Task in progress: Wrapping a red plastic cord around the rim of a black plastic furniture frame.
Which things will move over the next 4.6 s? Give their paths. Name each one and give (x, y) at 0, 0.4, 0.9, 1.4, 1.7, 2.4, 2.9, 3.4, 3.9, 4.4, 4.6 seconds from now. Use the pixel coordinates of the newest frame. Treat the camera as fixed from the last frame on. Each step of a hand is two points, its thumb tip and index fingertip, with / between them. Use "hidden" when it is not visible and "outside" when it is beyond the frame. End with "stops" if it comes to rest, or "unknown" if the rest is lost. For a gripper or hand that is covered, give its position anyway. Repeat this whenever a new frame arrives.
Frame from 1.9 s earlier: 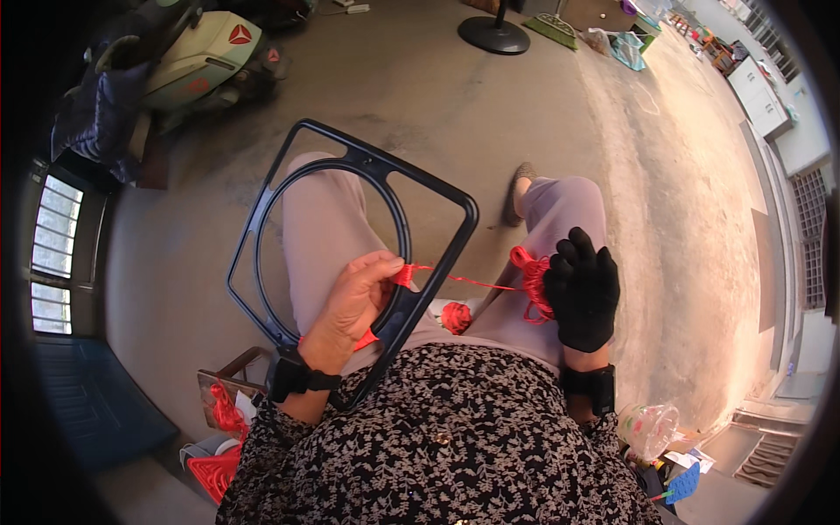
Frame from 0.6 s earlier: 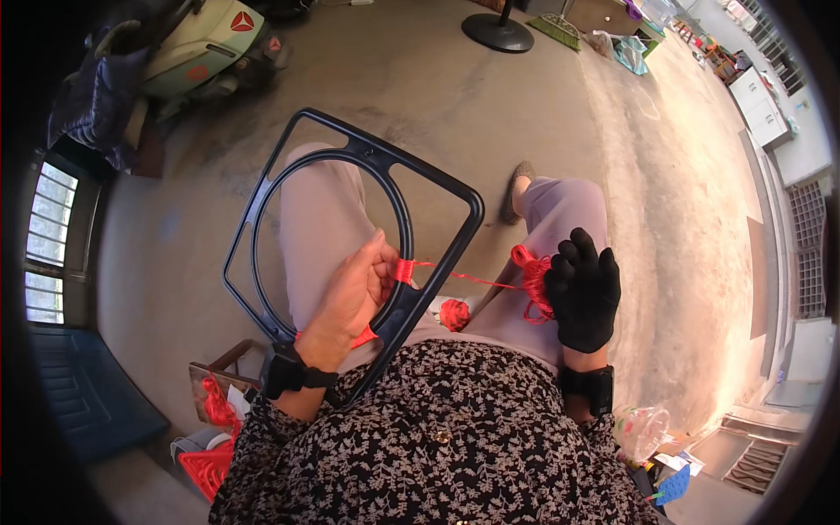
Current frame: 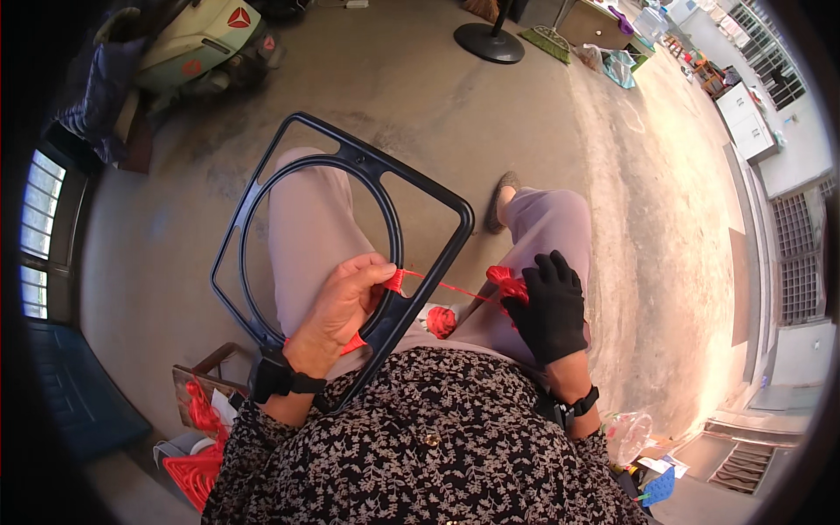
black plastic furniture frame: (332, 253) (339, 253) (341, 248) (341, 248) (352, 247) (356, 250) (358, 253) (354, 252) (360, 249) stops
red plastic cord bundle: (508, 285) (559, 296) (595, 282) (525, 294) (449, 264) (441, 283) (469, 229) (580, 310) (435, 289) (475, 230) (578, 279)
left hand: (390, 266)/(391, 274) (399, 273)/(402, 278) (408, 281)/(412, 284) (409, 274)/(410, 283) (428, 288)/(426, 301) (440, 296)/(440, 307) (422, 282)/(444, 297) (423, 284)/(426, 294) (432, 290)/(439, 297) (424, 284)/(448, 293) (427, 282)/(449, 300)
right hand: (520, 295)/(530, 275) (572, 302)/(585, 274) (606, 268)/(598, 262) (540, 270)/(520, 265) (453, 257)/(437, 245) (444, 273)/(418, 253) (513, 202)/(483, 203) (603, 277)/(569, 275) (437, 261)/(423, 229) (522, 215)/(492, 213) (596, 241)/(568, 233)

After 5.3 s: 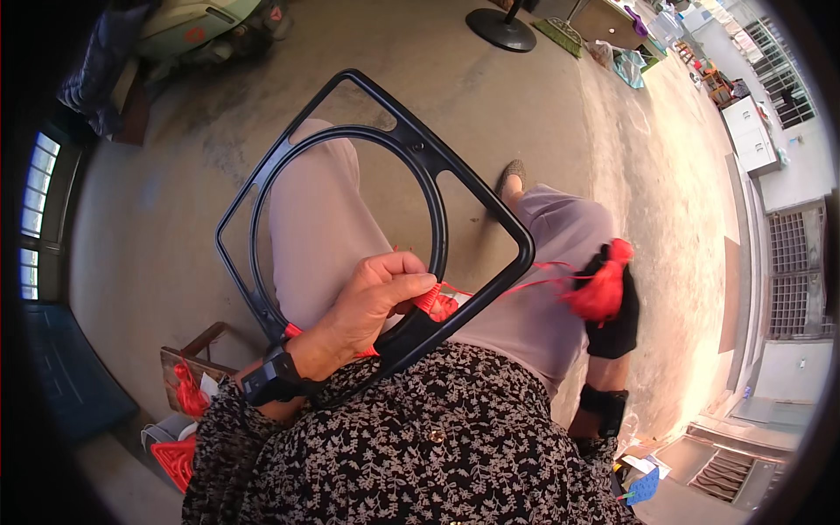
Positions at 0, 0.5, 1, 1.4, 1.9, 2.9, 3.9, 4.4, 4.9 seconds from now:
red plastic cord bundle: (601, 285) (441, 275) (537, 237) (634, 309) (477, 268) (631, 303) (456, 234) (616, 318) (480, 271)
left hand: (429, 276)/(429, 284) (440, 274)/(448, 284) (424, 267)/(448, 290) (426, 268)/(442, 287) (446, 289)/(443, 295) (428, 268)/(445, 286) (429, 261)/(449, 286) (438, 271)/(446, 290) (443, 279)/(446, 293)
right hand: (624, 273)/(605, 255) (447, 260)/(431, 242) (566, 215)/(543, 213) (649, 290)/(631, 275) (476, 273)/(469, 245) (636, 283)/(617, 278) (496, 234)/(478, 213) (629, 289)/(609, 278) (486, 268)/(476, 247)

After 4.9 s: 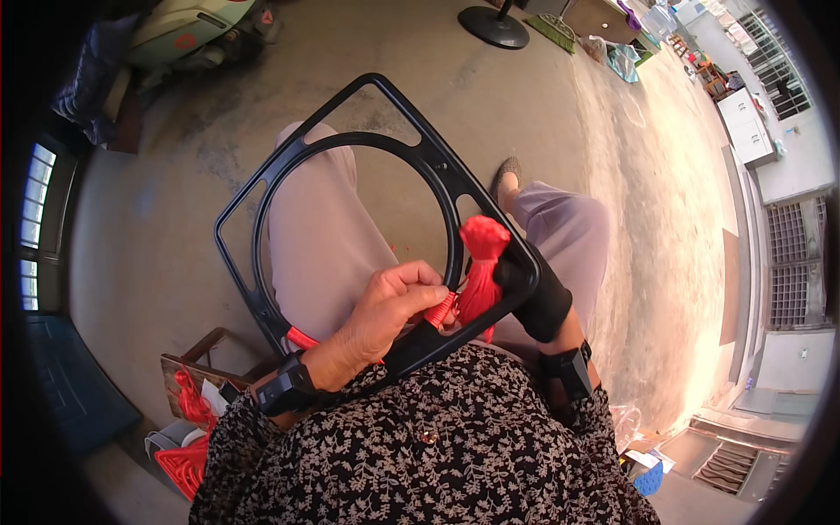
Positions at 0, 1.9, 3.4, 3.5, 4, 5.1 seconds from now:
red plastic cord bundle: (480, 272) (488, 321) (477, 218) (557, 247) (598, 289) (460, 284)
left hand: (444, 282)/(447, 296) (439, 285)/(447, 299) (443, 285)/(458, 296) (444, 283)/(456, 296) (446, 277)/(449, 292) (451, 286)/(464, 287)
right hand: (487, 269)/(475, 247) (471, 346)/(464, 300) (533, 207)/(509, 206) (586, 222)/(560, 223) (637, 288)/(620, 274) (479, 323)/(478, 275)

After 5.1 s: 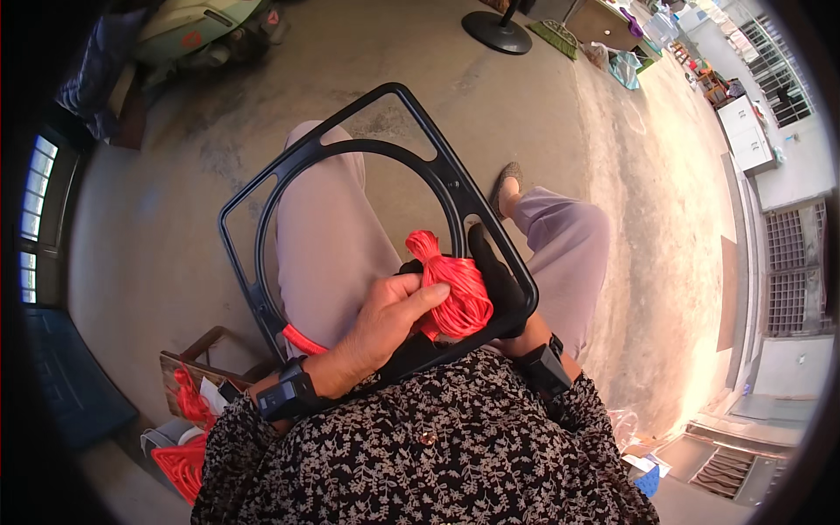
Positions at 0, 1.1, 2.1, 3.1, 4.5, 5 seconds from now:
red plastic cord bundle: (451, 286) (619, 314) (539, 252) (479, 283) (546, 316) (456, 287)
left hand: (441, 289)/(455, 290) (436, 292)/(437, 305) (425, 281)/(453, 301) (444, 295)/(447, 305) (443, 288)/(445, 301) (435, 274)/(452, 288)
right hand: (469, 325)/(468, 278) (634, 294)/(614, 283) (557, 236)/(541, 222) (493, 288)/(475, 256) (562, 298)/(544, 284) (483, 301)/(467, 279)

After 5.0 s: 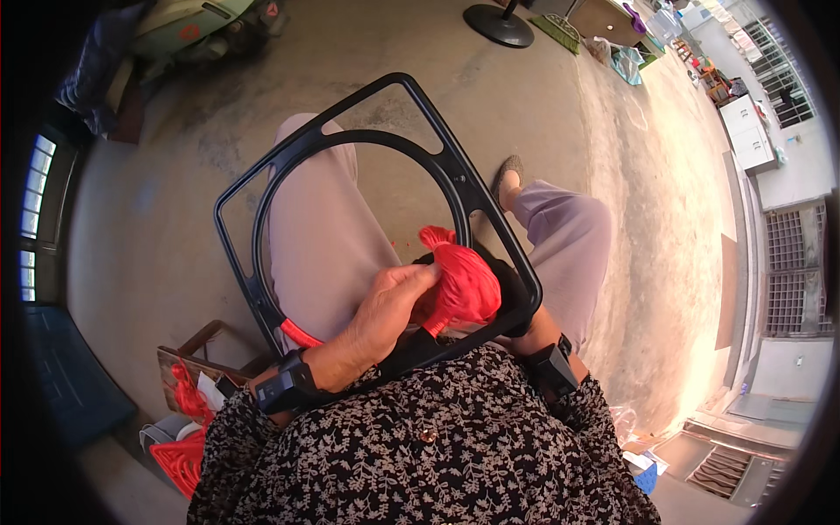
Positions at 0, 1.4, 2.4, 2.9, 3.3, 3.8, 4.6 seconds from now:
red plastic cord bundle: (459, 282) (456, 278) (595, 316) (464, 280) (474, 225) (588, 324) (467, 278)
left hand: (438, 268)/(456, 283) (452, 279)/(460, 292) (453, 278)/(458, 293) (455, 284)/(461, 291) (443, 272)/(464, 292) (454, 274)/(462, 291) (459, 286)/(466, 296)
right hand: (487, 297)/(471, 273) (481, 274)/(469, 233) (610, 285)/(582, 283) (484, 321)/(488, 265) (532, 221)/(500, 213) (622, 286)/(598, 286) (486, 301)/(483, 248)

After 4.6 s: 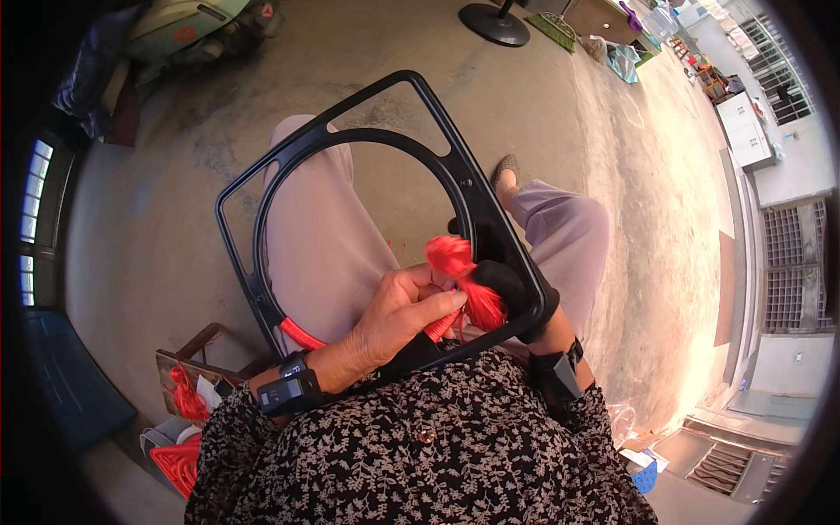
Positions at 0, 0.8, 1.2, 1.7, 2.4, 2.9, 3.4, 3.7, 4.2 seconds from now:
black plastic furniture frame: (371, 235) (368, 232) (373, 231) (369, 234) (366, 242) (367, 241) (401, 228) (430, 224) (423, 225)
red plastic cord bundle: (463, 278) (576, 285) (562, 335) (501, 322) (498, 329) (593, 338) (560, 344) (557, 323) (571, 322)
left hand: (456, 287)/(462, 296) (446, 274)/(467, 298) (455, 274)/(461, 290) (453, 276)/(459, 288) (446, 291)/(451, 306) (449, 310)/(449, 308) (442, 271)/(442, 277) (454, 272)/(455, 287) (449, 274)/(445, 280)
right hand: (483, 301)/(479, 249) (595, 241)/(570, 233) (561, 325)/(548, 305) (481, 345)/(482, 297) (473, 351)/(476, 307) (615, 298)/(594, 288) (580, 304)/(561, 308) (594, 301)/(578, 297) (590, 310)/(580, 292)

